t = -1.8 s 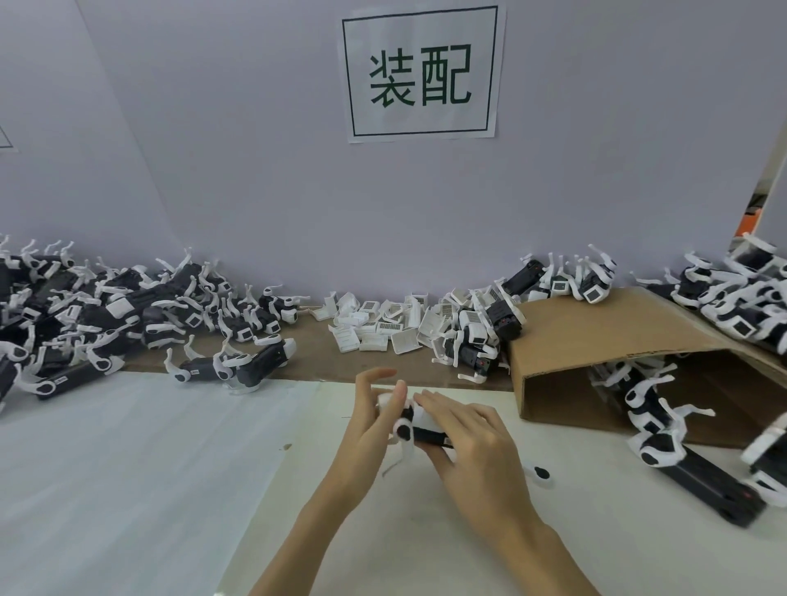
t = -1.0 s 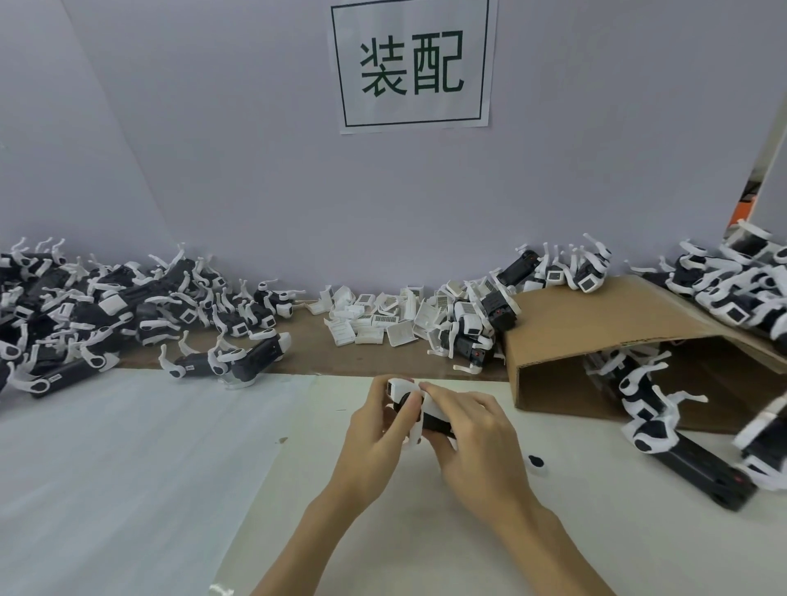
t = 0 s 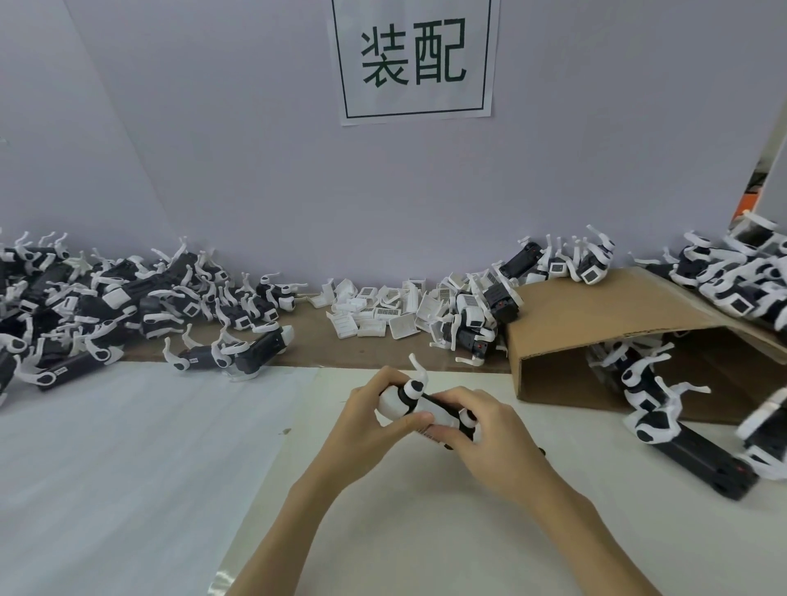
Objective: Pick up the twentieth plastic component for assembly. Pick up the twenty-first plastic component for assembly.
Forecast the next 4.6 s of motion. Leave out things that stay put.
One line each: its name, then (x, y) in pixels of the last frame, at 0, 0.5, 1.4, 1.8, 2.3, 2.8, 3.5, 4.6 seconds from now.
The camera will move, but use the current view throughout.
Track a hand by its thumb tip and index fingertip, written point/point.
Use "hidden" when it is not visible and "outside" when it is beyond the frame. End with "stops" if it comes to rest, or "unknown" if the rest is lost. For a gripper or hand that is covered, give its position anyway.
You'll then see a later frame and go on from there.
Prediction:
black and white robot dog toy: (427, 409) (431, 413) (414, 409) (697, 264) (721, 291) stops
black and white robot dog toy: (259, 350) (259, 350) (259, 350) (259, 350) (264, 347) (388, 357) (472, 402) (445, 398)
left hand: (432, 411)/(416, 396) (433, 410)/(425, 383) (351, 341)/(380, 358) (383, 381)/(389, 396) (291, 362)/(287, 341) (370, 372)/(382, 343) (449, 391)/(444, 388) (396, 362)/(426, 378)
right hand: (426, 424)/(425, 400) (427, 439)/(431, 414) (419, 427)/(421, 409) (599, 299)/(529, 309) (512, 379)/(466, 395) (489, 378)/(465, 388) (501, 379)/(478, 370) (449, 430)/(474, 369)

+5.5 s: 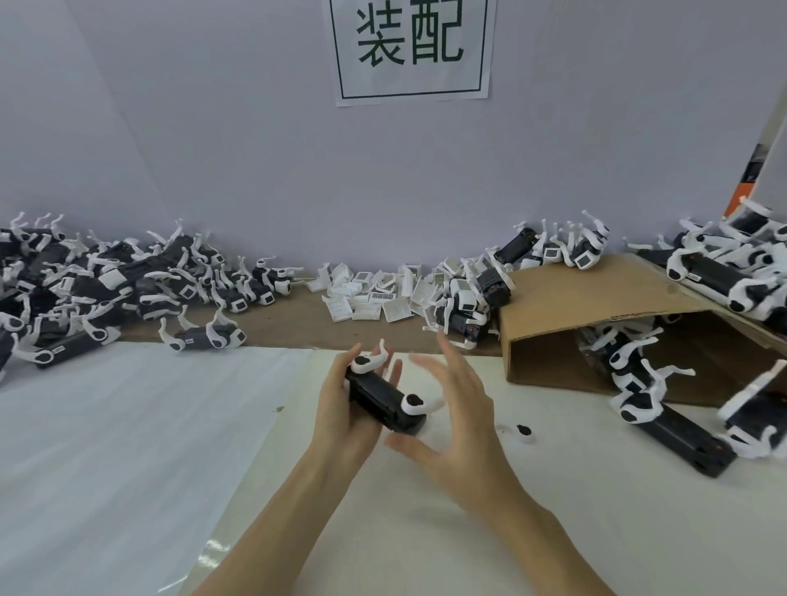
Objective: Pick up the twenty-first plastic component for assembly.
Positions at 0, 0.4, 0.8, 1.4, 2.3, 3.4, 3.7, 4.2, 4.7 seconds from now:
black and white robot dog toy: (385, 398) (413, 374) (420, 395) (320, 366) (329, 366) (388, 394) (411, 412) (409, 386) (417, 397)
white plastic cover: hidden hidden hidden hidden (392, 319) (406, 393) (433, 422) (422, 395) (428, 403)
left hand: (371, 345)/(379, 356) (376, 336)/(404, 344) (379, 352)/(382, 349) (274, 350)/(320, 361) (297, 340)/(339, 362) (399, 371)/(398, 390) (428, 395)/(427, 376) (421, 402)/(418, 349) (424, 405)/(426, 373)
right hand: (383, 433)/(408, 361) (437, 382)/(428, 382) (453, 370)/(426, 405) (416, 369)/(407, 370) (397, 325)/(406, 302) (406, 398)/(403, 379) (428, 423)/(423, 417) (417, 408)/(421, 373) (420, 413)/(424, 386)

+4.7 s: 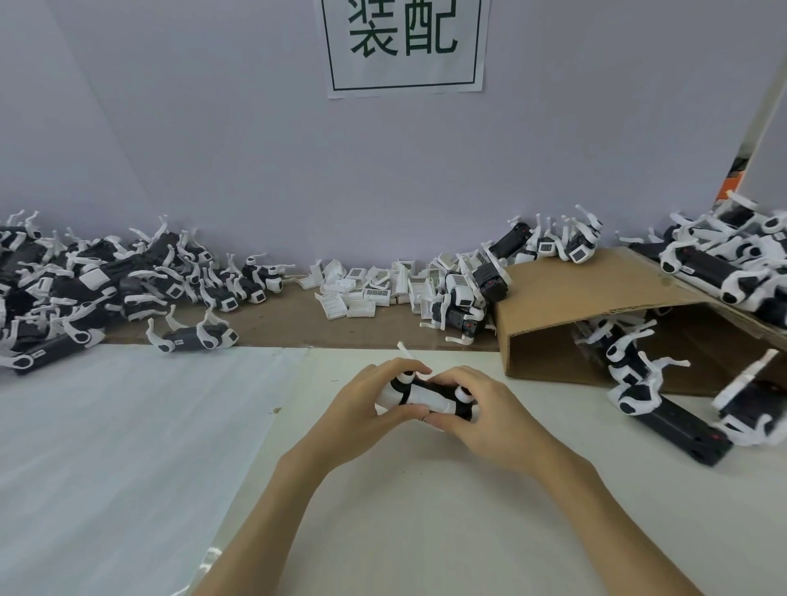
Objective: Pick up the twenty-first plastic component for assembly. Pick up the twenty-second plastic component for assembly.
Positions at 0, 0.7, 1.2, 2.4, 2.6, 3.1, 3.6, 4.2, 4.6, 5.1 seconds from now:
black and white robot dog toy: (427, 396) (426, 399) (413, 389) (419, 373) (528, 235) hidden hidden hidden hidden hidden
black and white robot dog toy: (192, 337) (192, 337) (192, 337) (192, 337) (192, 337) (192, 337) (222, 328) (465, 364) (450, 374) (440, 374)
white plastic cover: (430, 401) (432, 405) (419, 386) (423, 364) hidden hidden hidden hidden hidden hidden
left hand: (427, 403)/(428, 370) (426, 398)/(427, 370) (408, 361)/(411, 373) (387, 332)/(396, 354) (320, 330)/(363, 347) (316, 349)/(306, 343) (252, 338)/(243, 325) (443, 367)/(446, 343) (439, 367)/(438, 360) (417, 380)/(407, 324)
right hand: (423, 411)/(425, 384) (421, 418)/(432, 395) (430, 405)/(424, 359) (424, 383)/(425, 373) (561, 249)/(509, 268) (473, 352)/(433, 361) (468, 346)/(431, 357) (481, 343)/(446, 359) (462, 354)/(459, 345) (492, 337)/(454, 358)

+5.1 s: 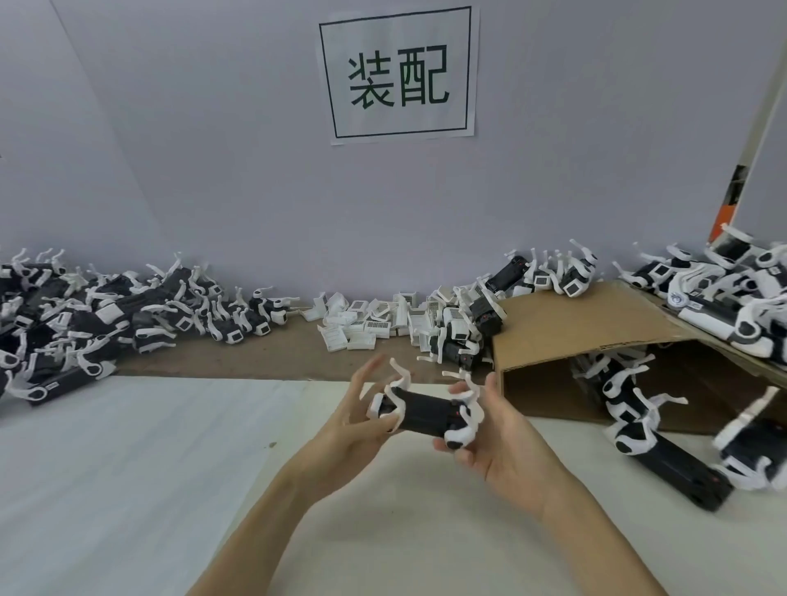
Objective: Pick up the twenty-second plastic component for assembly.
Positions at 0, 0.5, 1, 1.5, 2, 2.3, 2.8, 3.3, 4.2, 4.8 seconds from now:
black and white robot dog toy: (424, 413) (398, 417) (364, 434) (404, 439) (383, 411) (337, 421) (312, 382) (311, 384) (387, 409) (397, 419)
white plastic cover: hidden hidden hidden hidden hidden hidden hidden (399, 331) (461, 390) (434, 410)
left hand: (405, 417)/(399, 360) (392, 387)/(397, 389) (312, 357)/(357, 399) (411, 388)/(443, 387) (351, 354)/(393, 375) (315, 374)/(359, 400) (310, 372)/(322, 383) (319, 370)/(328, 387) (368, 371)/(378, 398) (388, 376)/(398, 399)
right hand: (480, 374)/(444, 394) (431, 405)/(423, 400) (380, 478)/(391, 406) (405, 458)/(402, 416) (401, 436)/(431, 389) (358, 460)/(388, 403) (371, 342)/(384, 323) (395, 343)/(393, 335) (473, 395)/(455, 388) (435, 417)/(428, 386)

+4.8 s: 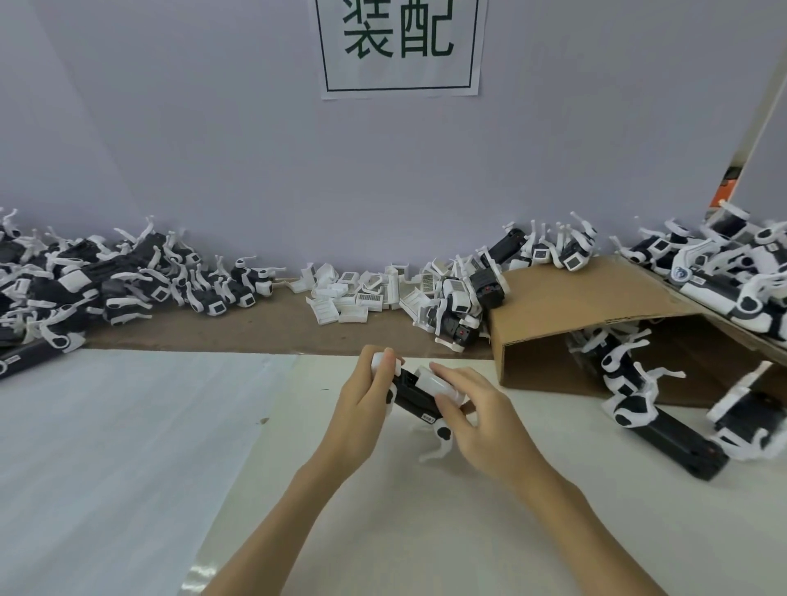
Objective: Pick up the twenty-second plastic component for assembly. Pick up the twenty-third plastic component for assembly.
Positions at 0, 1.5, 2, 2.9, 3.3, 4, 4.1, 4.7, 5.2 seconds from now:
black and white robot dog toy: (414, 396) (423, 395) (420, 391) (415, 387) (427, 379) (444, 385) (440, 384) (432, 370) (721, 286)
white plastic cover: (437, 385) (433, 388) (427, 398) (423, 386) (435, 375) (453, 380) (450, 379) (434, 358) (708, 285)
left hand: (391, 349)/(400, 374) (410, 375)/(408, 382) (415, 407)/(411, 369) (414, 361)/(409, 378) (430, 384)/(415, 368) (411, 345)/(426, 371) (392, 347)/(422, 369) (349, 337)/(382, 350) (379, 383)/(379, 394)
right hand: (438, 391)/(430, 360) (424, 394)/(411, 371) (415, 412)/(424, 375) (415, 422)/(425, 369) (424, 400)/(428, 363) (435, 400)/(430, 372) (435, 402)/(433, 368) (446, 351)/(438, 376) (508, 346)/(463, 350)

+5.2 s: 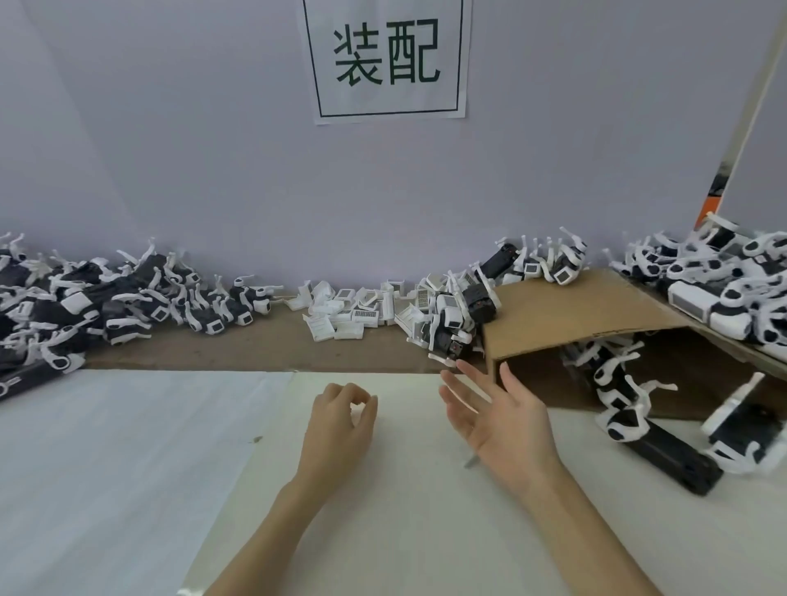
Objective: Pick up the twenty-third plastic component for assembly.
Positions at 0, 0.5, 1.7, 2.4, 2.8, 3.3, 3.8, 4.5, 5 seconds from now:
black and white robot dog toy: (204, 317) (204, 317) (212, 309) (253, 323) (357, 384) (416, 399) (417, 385) (421, 383) (386, 406)
black and white robot dog toy: (444, 340) (452, 337) (394, 341) (394, 341) hidden hidden hidden hidden hidden
left hand: (370, 400)/(371, 410) (458, 350)/(430, 348) (256, 324)/(240, 293) (279, 341)/(271, 325) (363, 415)/(366, 386) (395, 426)/(397, 397) (406, 397)/(395, 370) (387, 366)/(392, 353) (337, 345)/(368, 352)
right hand: (496, 361)/(453, 365) (476, 369)/(441, 377) (471, 359)/(421, 372) (475, 373)/(439, 382) (476, 371)/(446, 380) (452, 375)/(425, 384) (442, 384)/(439, 351) (453, 377)/(443, 369) (396, 443)/(401, 380)

